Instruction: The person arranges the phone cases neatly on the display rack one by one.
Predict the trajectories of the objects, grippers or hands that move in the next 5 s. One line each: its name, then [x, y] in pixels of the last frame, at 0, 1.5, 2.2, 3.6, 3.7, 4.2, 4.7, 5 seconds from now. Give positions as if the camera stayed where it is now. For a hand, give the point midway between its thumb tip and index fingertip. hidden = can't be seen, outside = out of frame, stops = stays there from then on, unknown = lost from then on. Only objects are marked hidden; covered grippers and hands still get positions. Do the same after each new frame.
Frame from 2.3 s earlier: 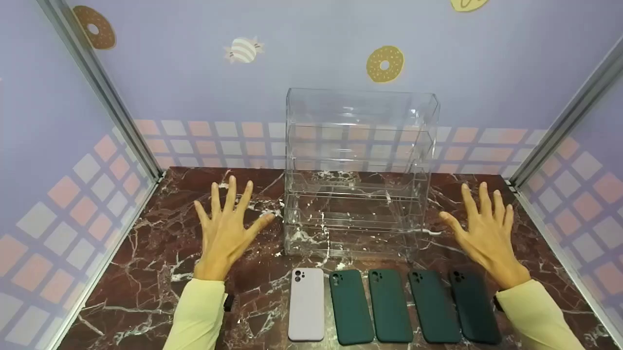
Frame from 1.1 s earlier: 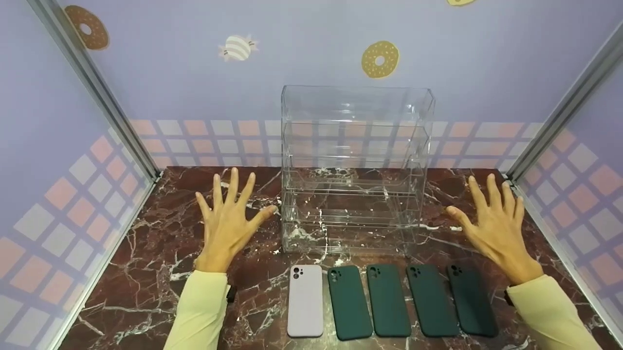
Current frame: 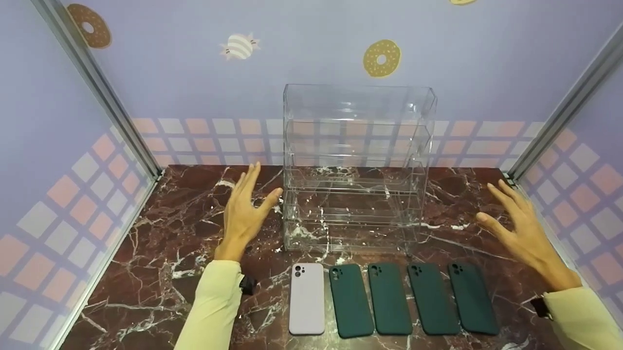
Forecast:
dark green phone case: [473, 297] [473, 297] [473, 297] [473, 299] [473, 299] [481, 291] [468, 261] [450, 240]
left hand: [265, 172] [284, 183] [286, 188] stops
right hand: [480, 196] [473, 234] [463, 258] [469, 268] [470, 265] [476, 254] [472, 226] [461, 207]

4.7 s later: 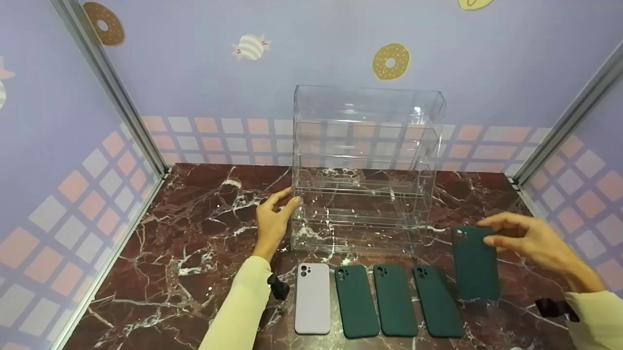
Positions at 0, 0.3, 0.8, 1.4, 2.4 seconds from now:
dark green phone case: [476, 263] [459, 242] [443, 208] [425, 164] [402, 92]
right hand: [478, 229] [468, 210] [455, 178] [442, 136] [421, 63]

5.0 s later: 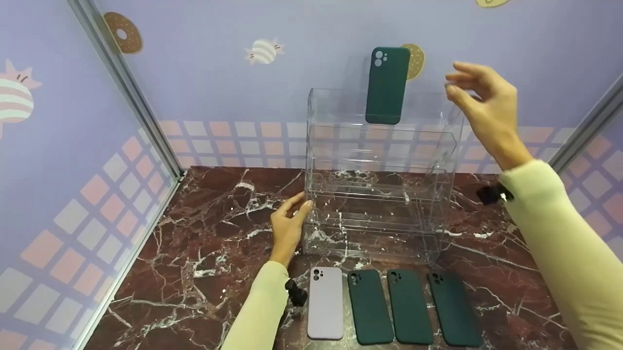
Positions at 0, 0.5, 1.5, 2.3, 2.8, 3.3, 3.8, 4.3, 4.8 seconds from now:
dark green phone case: [455, 308] [455, 308] [455, 308] [454, 308] [456, 308] [457, 294] [454, 284] [448, 258] [436, 223]
right hand: [445, 75] [456, 146] [448, 239] [447, 281] [449, 278] [456, 260] [458, 250] [460, 226] [452, 195]

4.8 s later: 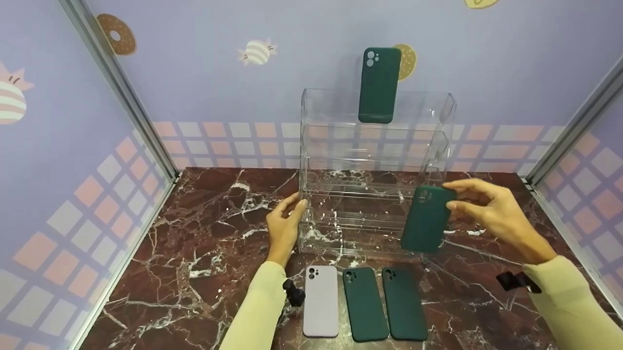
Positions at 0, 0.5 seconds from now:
dark green phone case: [428, 220] [418, 175]
right hand: [444, 192] [438, 151]

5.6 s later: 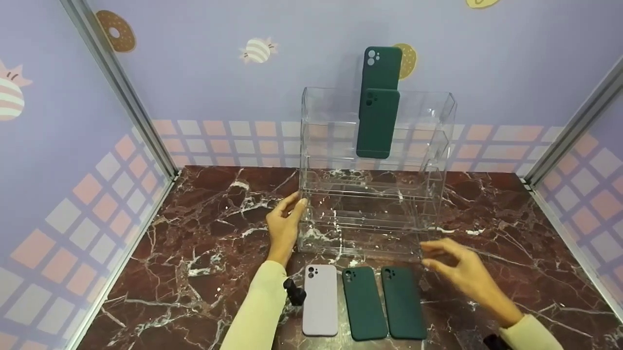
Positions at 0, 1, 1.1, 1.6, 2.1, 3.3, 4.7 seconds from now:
dark green phone case: [403, 302] [403, 302] [404, 302] [405, 309] [408, 308] [410, 261] [392, 159]
right hand: [417, 251] [402, 272] [402, 273] [404, 279] [408, 276] [423, 233] [409, 136]

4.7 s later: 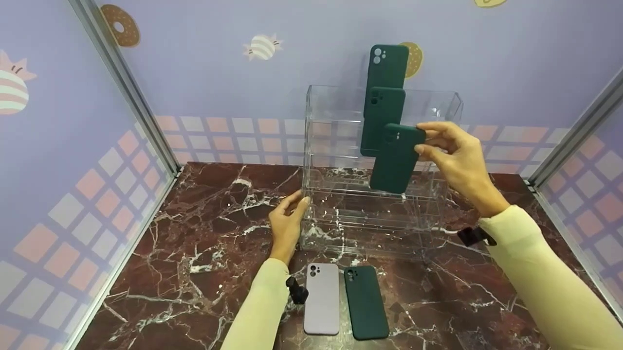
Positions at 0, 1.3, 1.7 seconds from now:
dark green phone case: [397, 158] [383, 152] [378, 156]
right hand: [414, 136] [395, 128] [389, 133]

